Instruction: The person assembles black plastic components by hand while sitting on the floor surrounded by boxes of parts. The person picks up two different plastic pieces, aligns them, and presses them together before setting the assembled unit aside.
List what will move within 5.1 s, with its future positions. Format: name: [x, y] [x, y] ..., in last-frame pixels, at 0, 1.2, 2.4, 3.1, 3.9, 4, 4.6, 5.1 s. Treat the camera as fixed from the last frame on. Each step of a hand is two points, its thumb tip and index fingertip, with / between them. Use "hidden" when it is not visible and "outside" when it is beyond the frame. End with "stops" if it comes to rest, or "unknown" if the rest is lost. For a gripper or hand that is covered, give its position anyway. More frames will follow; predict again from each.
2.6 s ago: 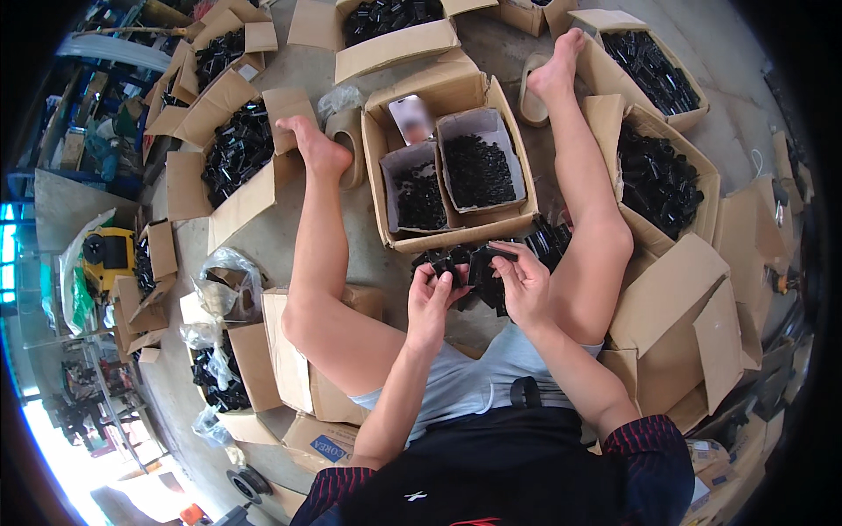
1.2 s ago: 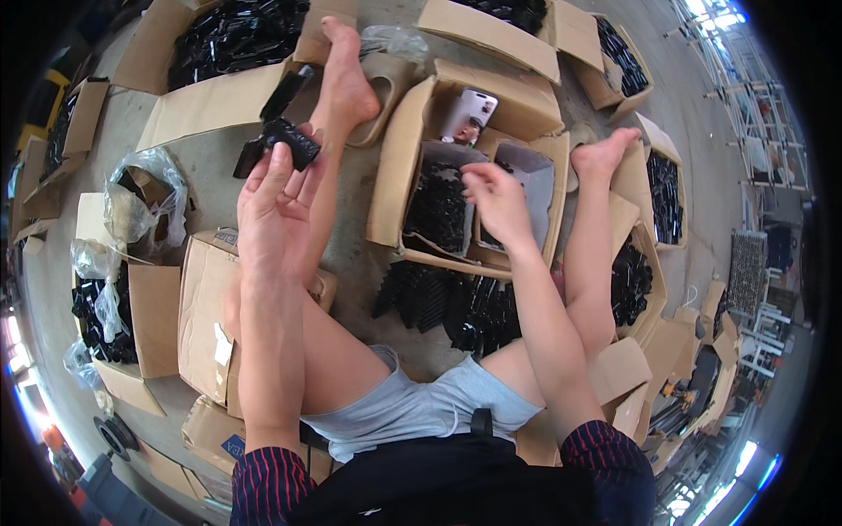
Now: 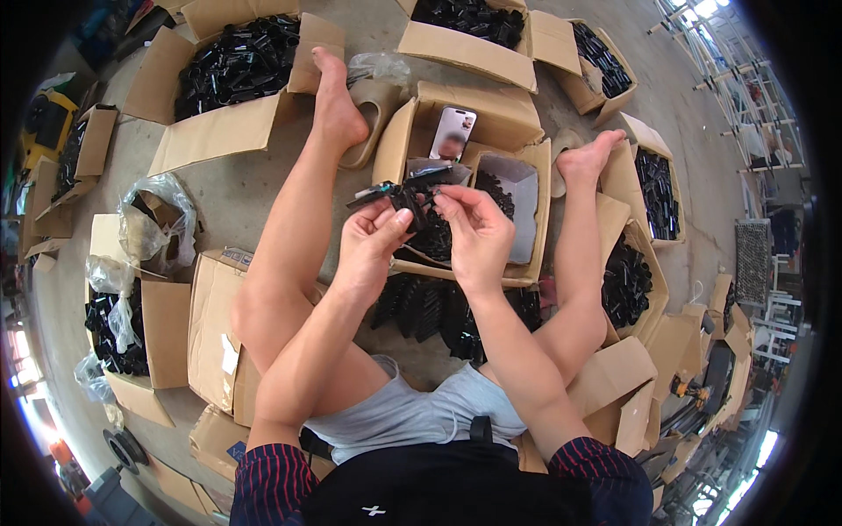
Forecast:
black plastic joint assembly: [401, 195] [411, 202] [415, 195] [418, 191] [415, 191] [414, 191] [417, 191] [426, 189]
left hand: [405, 211]/[410, 197] [417, 226]/[410, 210] [403, 202]/[405, 199] [410, 205]/[408, 202] [416, 211]/[409, 203] [415, 210]/[408, 204] [419, 211]/[410, 202] [426, 212]/[414, 202]
right hand: [441, 198]/[444, 191] [418, 217]/[421, 210] [487, 212]/[490, 203] [495, 197]/[493, 191] [435, 203]/[435, 198] [433, 206]/[435, 201] [438, 199]/[437, 196] [440, 198]/[439, 206]

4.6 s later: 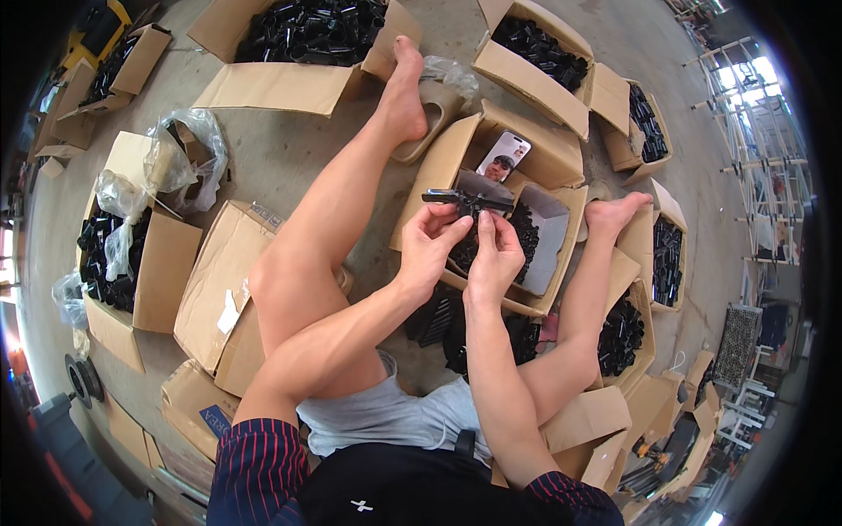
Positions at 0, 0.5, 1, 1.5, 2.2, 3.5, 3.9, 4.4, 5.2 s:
black plastic joint assembly: [468, 201] [477, 202] [483, 207] [484, 213] [485, 215] [468, 222] [470, 228] [459, 309] [417, 349]
left hand: [468, 220]/[460, 209] [472, 223]/[463, 211] [479, 225]/[470, 215] [480, 231]/[471, 222] [478, 234]/[469, 224] [457, 240]/[453, 229] [460, 245]/[457, 234] [438, 324]/[436, 311] [405, 332]/[412, 315]
right hand: [487, 214]/[485, 211] [487, 214]/[483, 220] [496, 218]/[491, 214] [495, 226]/[493, 222] [495, 228]/[489, 232] [476, 240]/[474, 236] [477, 247]/[477, 243] [470, 330]/[484, 307] [426, 380]/[443, 357]

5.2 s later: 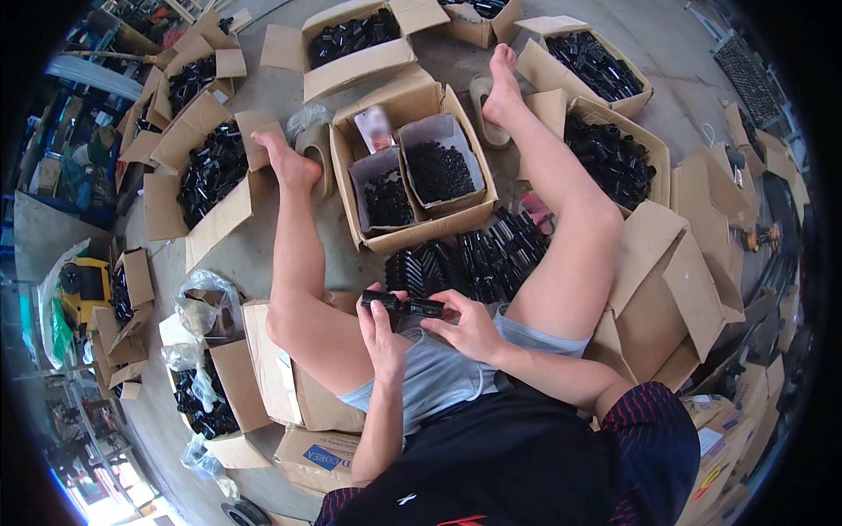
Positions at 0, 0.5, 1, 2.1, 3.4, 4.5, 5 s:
black plastic joint assembly: [399, 306] [370, 266] [398, 277] [429, 262] [291, 199] [298, 201] [376, 200]
black plastic half-shell piece: hidden [469, 259] [473, 254] [441, 267] [296, 194] [304, 200] [381, 200]
left hand: [371, 300]/[378, 286] [366, 265]/[366, 253] [381, 266]/[397, 260] [412, 250]/[426, 243] [270, 187]/[286, 176] [268, 193]/[285, 181] [368, 190]/[379, 182]
right hand: [425, 326]/[432, 299] [470, 267]/[472, 254] [485, 256]/[480, 240] [473, 285]/[471, 285] [402, 201]/[392, 198] [379, 209]/[379, 205] [400, 165]/[393, 163]

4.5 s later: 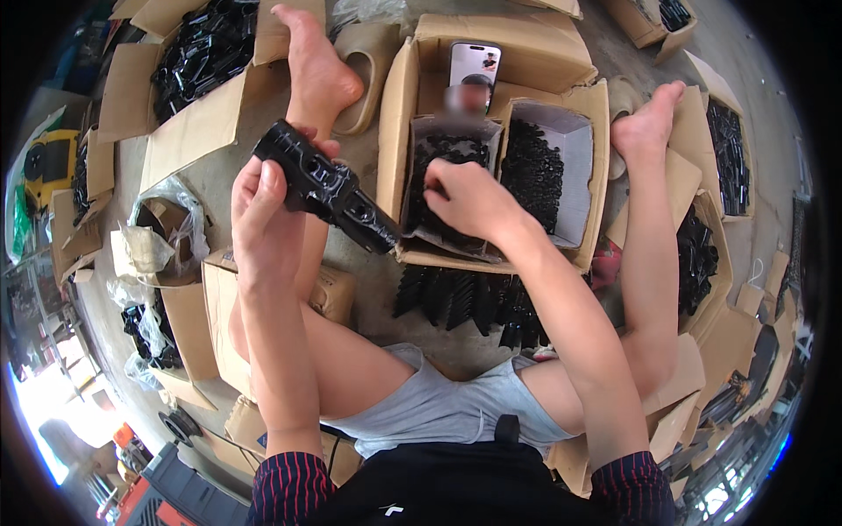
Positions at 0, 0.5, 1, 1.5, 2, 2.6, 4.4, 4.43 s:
black plastic joint assembly: [320, 188] [459, 230] [485, 261] [481, 288] [459, 309] [474, 278] [482, 287] [483, 287]
black plastic half-shell piece: [333, 188] [467, 235] [494, 262] [488, 289] [468, 310] [481, 278] [491, 286] [492, 286]
small dark bolt: hidden [531, 208] [515, 254] [511, 288] hidden hidden [506, 294] [507, 293]
left hand: [264, 165]/[306, 128] [456, 215]/[470, 194] [489, 264]/[503, 243] [476, 291]/[492, 269] [459, 315]/[460, 286] [458, 290]/[466, 263] [479, 300]/[469, 289] [479, 300]/[470, 290]
right hand: [434, 193]/[434, 185] [536, 219]/[524, 203] [506, 279]/[515, 270] [503, 309]/[522, 302] [487, 337]/[501, 324] [481, 303]/[479, 273] [518, 310]/[519, 291] [517, 310]/[518, 292]

